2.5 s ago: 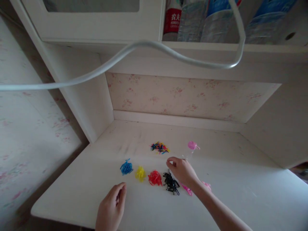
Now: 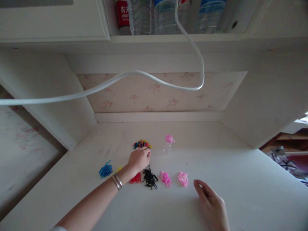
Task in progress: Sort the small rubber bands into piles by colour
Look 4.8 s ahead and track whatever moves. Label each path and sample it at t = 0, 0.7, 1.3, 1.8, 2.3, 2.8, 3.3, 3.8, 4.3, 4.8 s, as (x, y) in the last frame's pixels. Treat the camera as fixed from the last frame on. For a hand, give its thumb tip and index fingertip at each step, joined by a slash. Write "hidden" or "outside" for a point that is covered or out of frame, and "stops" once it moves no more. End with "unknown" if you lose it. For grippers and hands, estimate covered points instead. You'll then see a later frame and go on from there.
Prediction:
yellow rubber band: hidden (153, 144) (131, 159) (121, 172) hidden hidden hidden hidden hidden hidden
red rubber band: hidden hidden hidden hidden hidden hidden hidden (147, 143) (148, 148) (146, 153)
left hand: (150, 153)/(150, 155) (153, 145)/(154, 147) (130, 158)/(132, 160) (121, 175)/(124, 174) (102, 184)/(105, 180) (100, 180)/(103, 177) (100, 181)/(104, 179) stops
right hand: (196, 184)/(194, 183) (195, 183)/(193, 183) (194, 185)/(194, 184) (193, 187)/(194, 186) (192, 187)/(194, 187) (147, 157)/(146, 159) (146, 145)/(148, 143) (148, 143)/(148, 144) (150, 148)/(149, 148) (147, 153)/(148, 154)

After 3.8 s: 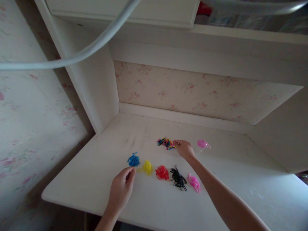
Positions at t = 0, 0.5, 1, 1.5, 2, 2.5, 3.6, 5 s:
red rubber band: (173, 142) (174, 148) (171, 152) (167, 160) (167, 168) hidden hidden hidden
pink rubber band: hidden (170, 156) (170, 156) (170, 156) (170, 156) (170, 156) (188, 166) hidden
left hand: (135, 170)/(136, 170) (135, 171)/(137, 170) (135, 171)/(137, 170) (135, 171)/(137, 170) (136, 171)/(137, 171) (168, 166)/(169, 168) (188, 166)/(186, 168) (134, 177)/(132, 173)
right hand: (174, 142)/(173, 143) (177, 148)/(174, 148) (173, 152)/(173, 153) (170, 160)/(169, 164) (172, 169)/(170, 174) (240, 199)/(237, 197) (239, 203)/(233, 202) (208, 173)/(204, 173)

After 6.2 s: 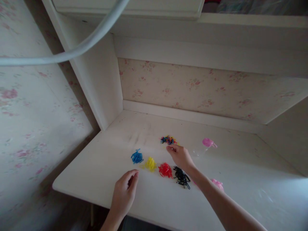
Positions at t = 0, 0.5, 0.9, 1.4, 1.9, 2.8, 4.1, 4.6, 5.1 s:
yellow rubber band: (167, 148) (154, 161) hidden hidden hidden hidden hidden hidden hidden
left hand: (137, 175)/(139, 171) (137, 175)/(139, 171) (140, 176)/(141, 173) (176, 156)/(176, 157) (178, 144)/(175, 144) (178, 143)/(178, 144) (182, 144)/(182, 145) (186, 146)/(184, 147) (177, 141)/(173, 143)
right hand: (168, 147)/(166, 150) (160, 160)/(158, 166) (193, 174)/(189, 177) (236, 200)/(232, 197) (234, 200)/(229, 197) (235, 199)/(228, 198) (236, 200)/(229, 196) (236, 200)/(229, 196) (236, 201)/(230, 199)

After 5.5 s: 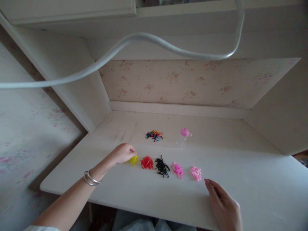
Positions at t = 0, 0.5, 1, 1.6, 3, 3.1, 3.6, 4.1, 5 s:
black rubber band: hidden hidden hidden (154, 139) (155, 139) (156, 138) (159, 147) (162, 162) hidden
left hand: (137, 154)/(136, 156) (128, 153)/(129, 154) (117, 169)/(118, 172) (115, 169)/(119, 169) (117, 169)/(120, 170) (117, 169)/(120, 170) (118, 169)/(120, 170) (119, 170)/(120, 171) (155, 139)/(154, 139)
right hand: (206, 184)/(206, 183) (206, 184)/(205, 183) (176, 161)/(175, 163) (153, 140)/(156, 142) (156, 140)/(156, 141) (157, 140)/(157, 141) (162, 148)/(161, 150) (166, 163)/(168, 172) (199, 180)/(196, 178)

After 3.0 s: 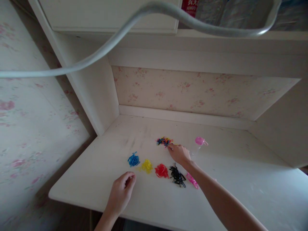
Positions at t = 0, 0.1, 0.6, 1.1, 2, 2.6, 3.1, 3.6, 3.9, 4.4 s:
black rubber band: (168, 146) (169, 145) (174, 155) (180, 170) hidden hidden hidden hidden hidden hidden
black rubber band: hidden hidden hidden hidden (167, 142) (166, 144) (179, 165) hidden hidden hidden
left hand: (135, 176)/(137, 178) (135, 177)/(136, 178) (136, 177)/(136, 178) (137, 178)/(137, 178) (169, 146)/(167, 146) (168, 145)/(166, 146) (180, 171)/(177, 175) (152, 170)/(152, 168) (132, 172)/(132, 171) (134, 177)/(136, 174)
right hand: (169, 147)/(169, 148) (170, 147)/(169, 148) (178, 156)/(176, 158) (185, 172)/(187, 181) (219, 191)/(213, 189) (219, 190)/(212, 189) (218, 190)/(212, 189) (217, 191)/(213, 190) (201, 177)/(198, 177) (175, 146)/(174, 147)

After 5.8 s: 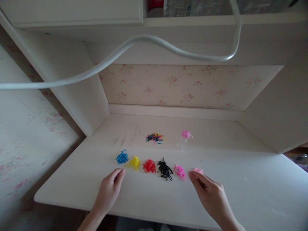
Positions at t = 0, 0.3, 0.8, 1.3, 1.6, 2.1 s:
left hand: (124, 171)/(126, 171) (153, 152)/(154, 154) (162, 139)/(163, 139) (162, 143)/(161, 140) (162, 143)/(160, 141) (162, 143)/(161, 143)
right hand: (192, 176)/(189, 177) (211, 183)/(209, 182) (208, 180)/(204, 181) stops

